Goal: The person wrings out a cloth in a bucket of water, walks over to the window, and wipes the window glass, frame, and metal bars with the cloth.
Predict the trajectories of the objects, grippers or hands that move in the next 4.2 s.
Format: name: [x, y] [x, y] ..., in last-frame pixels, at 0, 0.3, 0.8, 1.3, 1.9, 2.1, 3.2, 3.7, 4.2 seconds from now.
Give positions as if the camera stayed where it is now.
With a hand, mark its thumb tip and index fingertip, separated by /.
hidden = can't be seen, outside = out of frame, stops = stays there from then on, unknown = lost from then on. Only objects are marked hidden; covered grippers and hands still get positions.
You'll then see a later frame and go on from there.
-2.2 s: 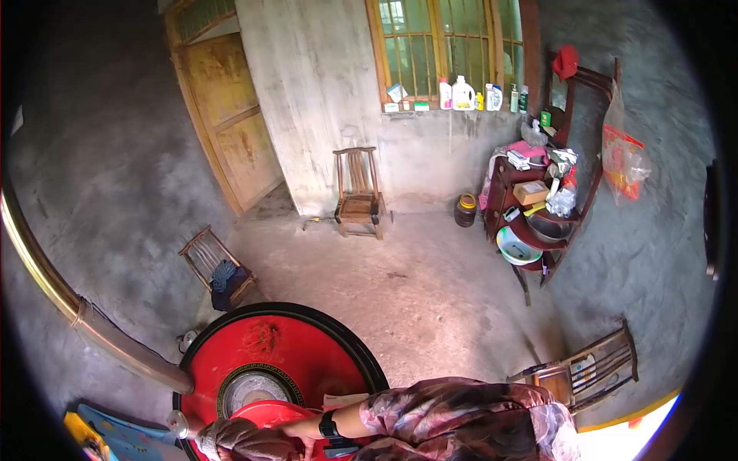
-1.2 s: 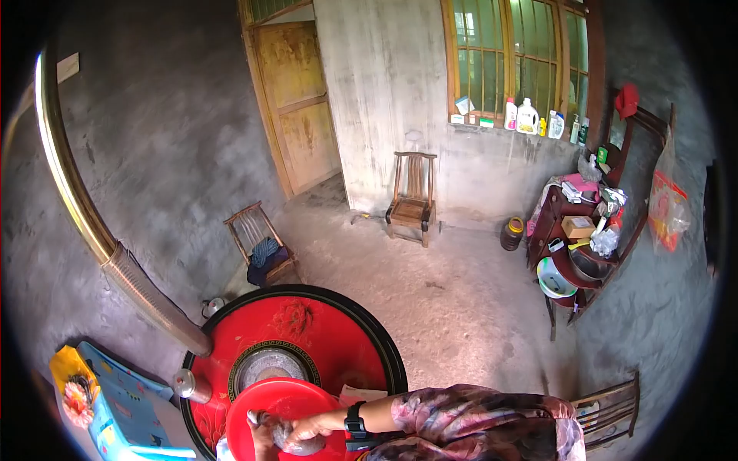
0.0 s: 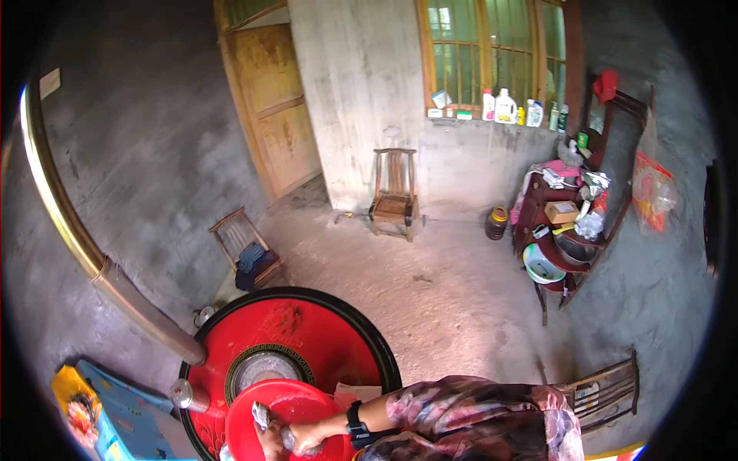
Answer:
grey cloth: [280, 431] [274, 425] [279, 432] [275, 427] [274, 433] [278, 430] [281, 432] [276, 428] [265, 427]
left hand: [262, 416]/[261, 404] [273, 415]/[268, 409] [258, 401]/[259, 395] [260, 402]/[259, 395] [258, 406]/[256, 398] [257, 410]/[254, 402] [262, 408]/[265, 413] [250, 403]/[257, 411] [236, 429]/[245, 423]
right hand: [292, 455]/[294, 444] [291, 444]/[295, 432] [284, 436]/[287, 442] [285, 433]/[285, 446] [281, 421]/[278, 444] [279, 417]/[274, 444] [289, 448]/[289, 443] [286, 438]/[283, 422] [272, 426]/[262, 421]

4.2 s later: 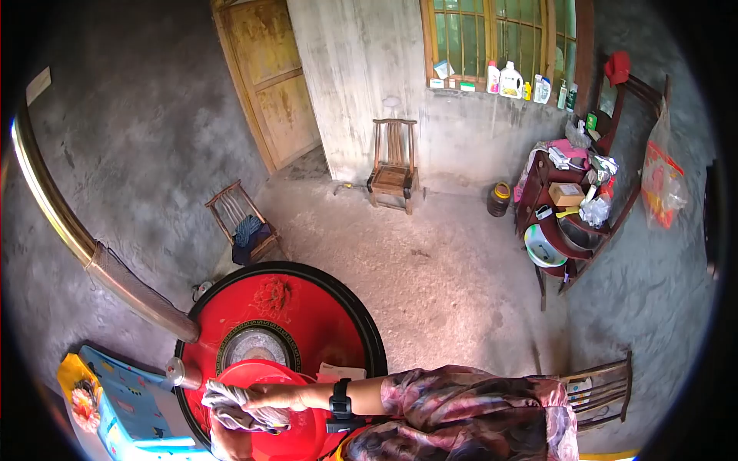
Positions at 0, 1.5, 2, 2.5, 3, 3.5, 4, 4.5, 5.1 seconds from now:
grey cloth: [240, 408] outside outside hidden hidden hidden hidden hidden hidden
left hand: [213, 409]/[222, 404] outside outside unknown

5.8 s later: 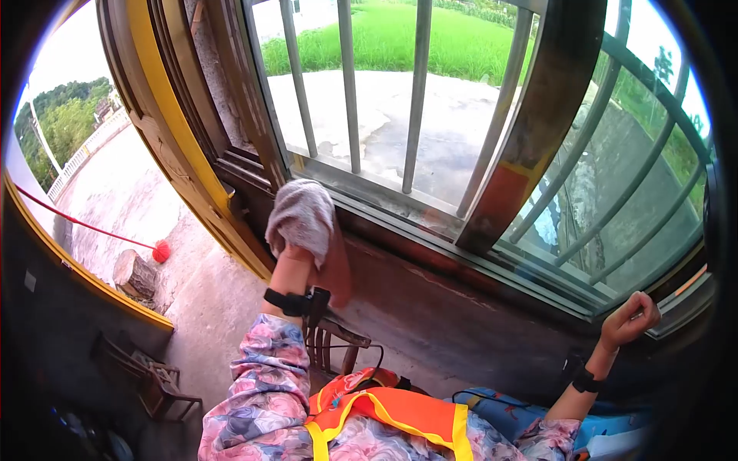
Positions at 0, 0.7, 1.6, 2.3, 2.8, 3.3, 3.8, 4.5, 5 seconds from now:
grey cloth: [304, 225] [378, 262] [270, 215] [301, 230] [497, 313] [558, 334] [556, 332] [467, 297] [470, 328]
left hand: [322, 209]/[314, 193] [392, 253]/[389, 232] [286, 193]/[285, 190] [316, 212]/[312, 193] [519, 312]/[520, 305] [579, 337]/[577, 331] [578, 347]/[576, 341] [471, 299]/[477, 273] [490, 338]/[488, 323]
right hand: [639, 294]/[641, 294] [638, 295]/[642, 296] [638, 295]/[642, 295] [637, 294]/[642, 295] [640, 301]/[645, 304] [634, 303]/[638, 308] [631, 307]/[634, 310] [631, 304]/[634, 306] [476, 384]/[486, 357]

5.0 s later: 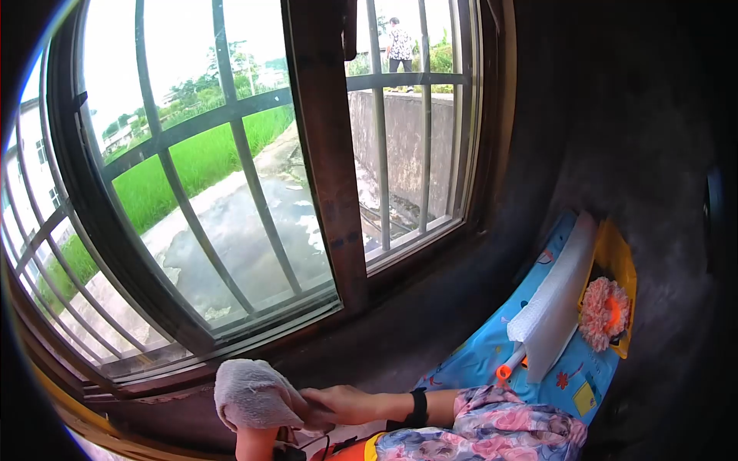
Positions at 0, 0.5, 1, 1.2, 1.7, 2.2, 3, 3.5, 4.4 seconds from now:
grey cloth: [256, 394] [324, 381] [340, 393] [342, 389] [251, 393] [115, 273] [290, 348] [183, 395] [122, 388]
left hand: [273, 389]/[261, 382] [298, 416]/[299, 401] [275, 410]/[268, 402] [284, 415]/[273, 401] [271, 393]/[250, 361] [206, 182]/[188, 166] [331, 366]/[320, 332] [177, 395]/[167, 379] [86, 375]/[82, 363]
right hand: [316, 419]/[303, 397] [379, 328]/[366, 325] [346, 343]/[329, 330] [340, 338]/[323, 322] [313, 304]/[308, 295] [349, 220]/[358, 198] [318, 245]/[338, 221] [324, 241]/[341, 227] [325, 242]/[343, 241]

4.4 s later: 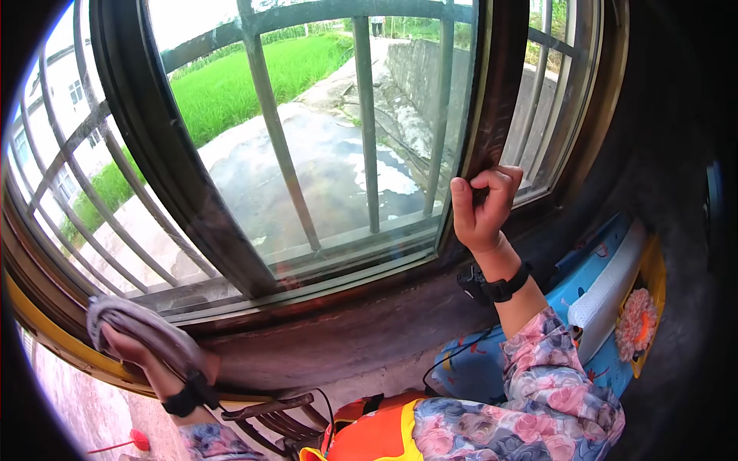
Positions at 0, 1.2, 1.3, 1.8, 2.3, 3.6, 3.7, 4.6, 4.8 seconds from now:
grey cloth: [144, 332] [123, 295] [105, 301] [162, 131] [399, 237] [304, 324] [289, 334] [306, 363] [359, 389]
left hand: [102, 319]/[99, 305] [59, 271]/[53, 259] [47, 267]/[41, 251] [162, 0]/[128, 3] [435, 265]/[426, 243] [308, 334]/[314, 315] [293, 336]/[289, 315] [330, 379]/[305, 357] [334, 364]/[317, 356]
right hand: [454, 181]/[476, 183] [451, 183]/[478, 186] [451, 183]/[478, 186] [462, 181]/[480, 187] [474, 175]/[492, 182] [479, 175]/[491, 184] [478, 174]/[491, 184] [357, 426]/[333, 411] [395, 423]/[378, 418]

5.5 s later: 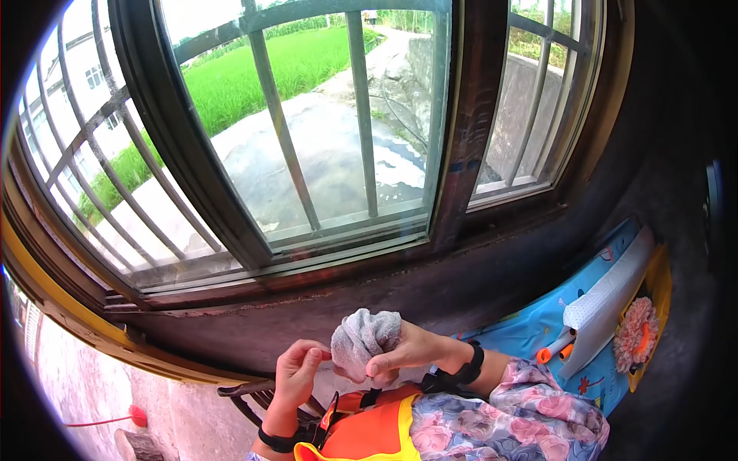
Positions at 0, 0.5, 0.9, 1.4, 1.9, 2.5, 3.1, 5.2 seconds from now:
grey cloth: [364, 341] [364, 349] [348, 359] [357, 353] [323, 334] [295, 298] [298, 301] [244, 307]
brown-framed sliding glass window pane: [184, 136] [184, 136] [184, 136] [214, 132] [229, 80] [319, 69] stops
dark wooden slat-back chair: [254, 403] [254, 403] [254, 403] [254, 403] [254, 403] [254, 403] [273, 403] hidden
left hand: [325, 357]/[322, 344] [331, 359]/[333, 359] [215, 314]/[203, 298] [135, 278]/[119, 279] [197, 272]/[160, 271] [232, 373]/[227, 374] [280, 389]/[281, 393] [235, 447]/[236, 452]
right hand: [369, 369]/[374, 363] [374, 354]/[376, 354] [367, 366]/[352, 341] [380, 350]/[363, 327] [357, 299]/[345, 288] [303, 278]/[303, 259] [310, 262]/[320, 274] [246, 269]/[252, 257]

